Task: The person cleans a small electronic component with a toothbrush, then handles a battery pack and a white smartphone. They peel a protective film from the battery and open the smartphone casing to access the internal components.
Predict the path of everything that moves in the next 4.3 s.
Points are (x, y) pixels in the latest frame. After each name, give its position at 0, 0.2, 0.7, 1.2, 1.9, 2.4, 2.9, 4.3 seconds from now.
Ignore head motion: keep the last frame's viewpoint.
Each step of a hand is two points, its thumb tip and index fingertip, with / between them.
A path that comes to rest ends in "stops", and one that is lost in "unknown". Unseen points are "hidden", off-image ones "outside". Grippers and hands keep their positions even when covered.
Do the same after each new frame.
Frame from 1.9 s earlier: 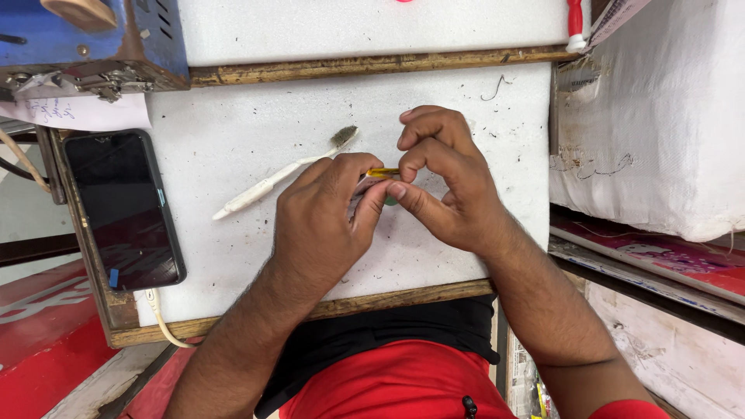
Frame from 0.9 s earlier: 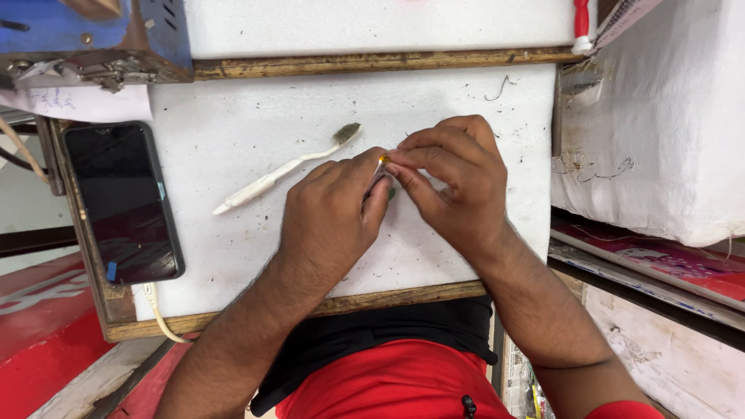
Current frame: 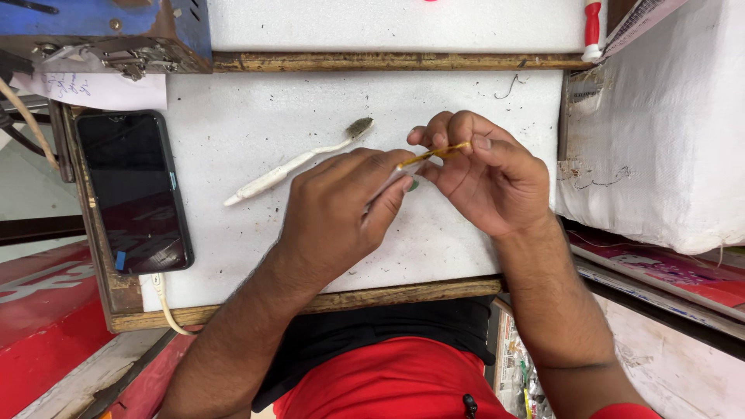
flat silver-pink phone battery: (389, 184) (408, 189) (422, 232) (379, 179) (402, 186) (386, 174) (389, 191) (395, 210)
strip of yellow tape: (435, 152) (457, 152) (554, 67) (501, 97) hidden hidden hidden hidden
left hand: (413, 185)/(408, 159) (412, 203)/(416, 178) (404, 227)/(431, 226) (378, 180)/(383, 162) (401, 186)/(408, 161) (397, 175)/(400, 154) (385, 188)/(393, 169) (403, 209)/(401, 200)
right hand: (480, 142)/(470, 157) (491, 122)/(483, 146) (575, 80)/(560, 99) (523, 107)/(505, 120) (671, 141)/(710, 108) (412, 179)/(433, 162) (449, 162)/(444, 143) (431, 195)/(425, 182)

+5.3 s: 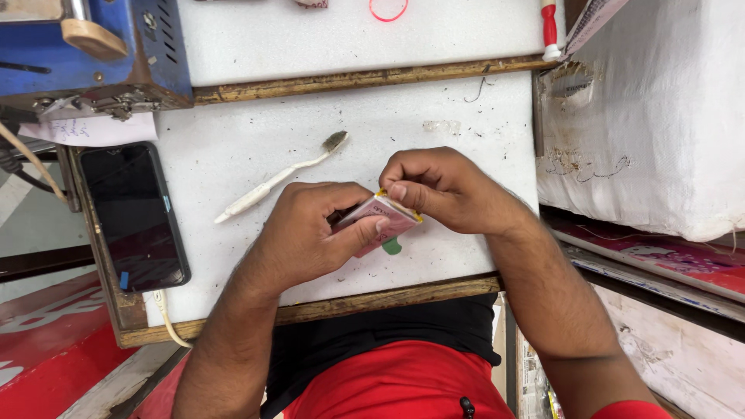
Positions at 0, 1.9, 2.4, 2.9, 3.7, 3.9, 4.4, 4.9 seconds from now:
flat silver-pink phone battery: (382, 221) (372, 184) (373, 179) (368, 181) (373, 178) stops
left hand: (386, 226)/(381, 212) (367, 170)/(369, 146) (369, 169)/(369, 145) (364, 170)/(363, 152) (362, 170)/(361, 166) stops

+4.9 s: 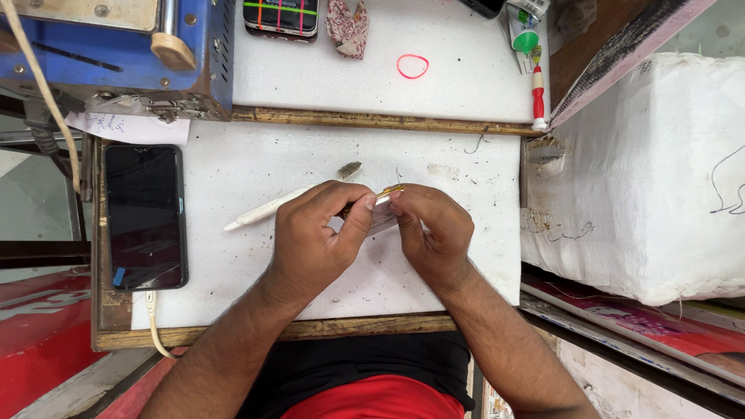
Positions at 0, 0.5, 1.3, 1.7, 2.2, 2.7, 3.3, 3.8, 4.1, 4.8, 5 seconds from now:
flat silver-pink phone battery: (382, 211) (380, 213) (391, 219) (380, 224) (346, 257) (374, 227) (379, 228) (383, 218) (378, 204) (373, 209) (370, 208)
left hand: (372, 200)/(371, 196) (368, 201)/(369, 199) (386, 222)/(378, 210) (373, 213)/(373, 205) (357, 202)/(366, 199) (376, 211)/(370, 201) (378, 222)/(380, 228) (375, 218)/(378, 206) (365, 199)/(367, 193) (370, 201)/(365, 195) (362, 207)/(359, 196)
right hand: (390, 204)/(398, 195) (386, 204)/(390, 199) (407, 216)/(398, 206) (411, 227)/(400, 209) (393, 237)/(383, 224) (400, 217)/(391, 210) (392, 233)/(392, 221) (397, 212)/(395, 200) (396, 196)/(381, 188) (377, 188)/(372, 186) (375, 188)/(369, 185)

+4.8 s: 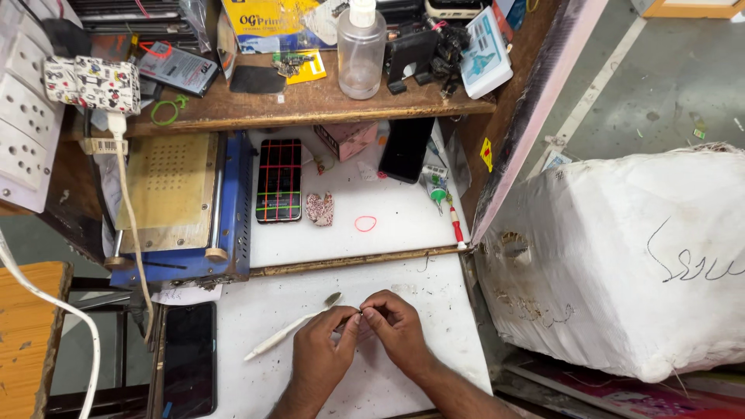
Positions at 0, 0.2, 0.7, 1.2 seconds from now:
flat silver-pink phone battery: (362, 325) (360, 325) (220, 102) hidden
left hand: (359, 319)/(355, 314) (354, 324)/(352, 315) (207, 139)/(209, 115) unknown
right hand: (363, 307)/(359, 306) (360, 308)/(356, 306) (373, 291)/(365, 278) (365, 294)/(357, 285)

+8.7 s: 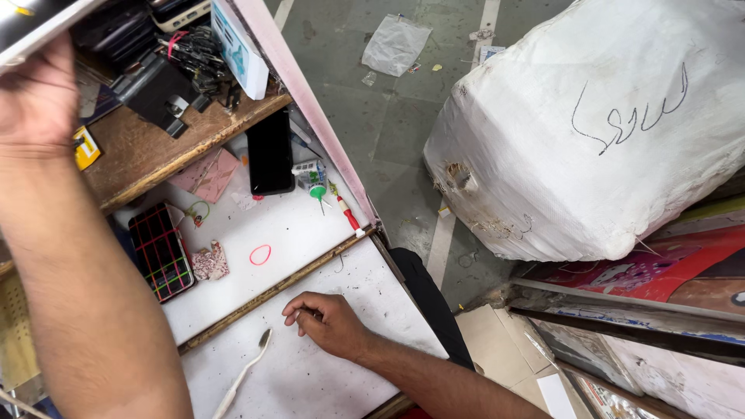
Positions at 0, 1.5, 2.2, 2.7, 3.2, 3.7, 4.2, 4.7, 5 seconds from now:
white smartphone: (44, 30) (300, 347) (317, 343) (330, 339) (327, 330) (321, 334) (335, 328) stops
left hand: outside (297, 357)/(279, 340) (252, 376)/(240, 366) (147, 369)/(140, 375) (138, 364)/(123, 368) (102, 393)/(97, 396) (314, 360)/(302, 354) (317, 358)/(303, 355) (320, 353)/(311, 350)
right hand: (290, 310)/(277, 312) (312, 361)/(300, 339) (319, 362)/(313, 341) (326, 342)/(324, 313) (329, 306)/(324, 299) (331, 299)/(317, 304) (349, 290)/(333, 294) (349, 299)/(333, 301) (353, 298)/(339, 301)

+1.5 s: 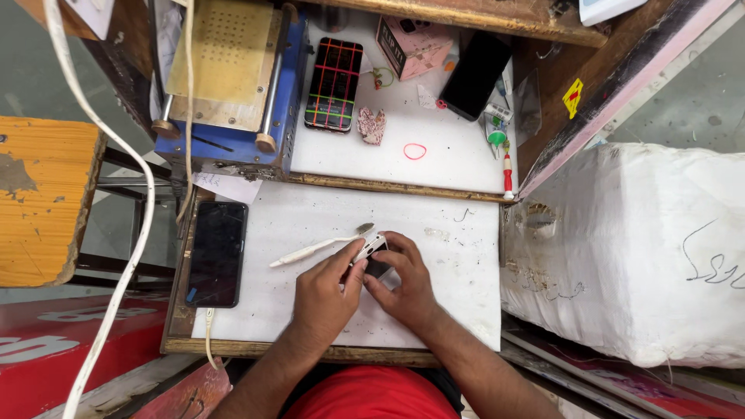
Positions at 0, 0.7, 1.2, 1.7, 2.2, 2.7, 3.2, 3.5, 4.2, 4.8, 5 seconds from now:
white smartphone: (370, 255) (390, 262) (394, 268) (397, 258) (388, 258) (406, 262) (405, 264) (408, 266) (406, 270) (385, 272) (390, 275)
left hand: (364, 262)/(360, 237) (315, 249)/(311, 233) (224, 176)/(219, 176) (224, 166)/(216, 160) (201, 166)/(201, 165) (376, 274)/(373, 261) (379, 274)/(373, 263) (384, 272)/(380, 263) (394, 278)/(389, 266) (375, 280)/(371, 269) (380, 285)/(378, 274)
right hand: (363, 274)/(379, 249) (374, 278)/(394, 258) (385, 267)/(407, 243) (417, 241)/(410, 232) (423, 236)/(399, 232) (444, 240)/(425, 234) (441, 247)/(423, 239) (443, 249)/(427, 243) (440, 251)/(425, 252) (374, 286)/(391, 259) (378, 289)/(397, 266)

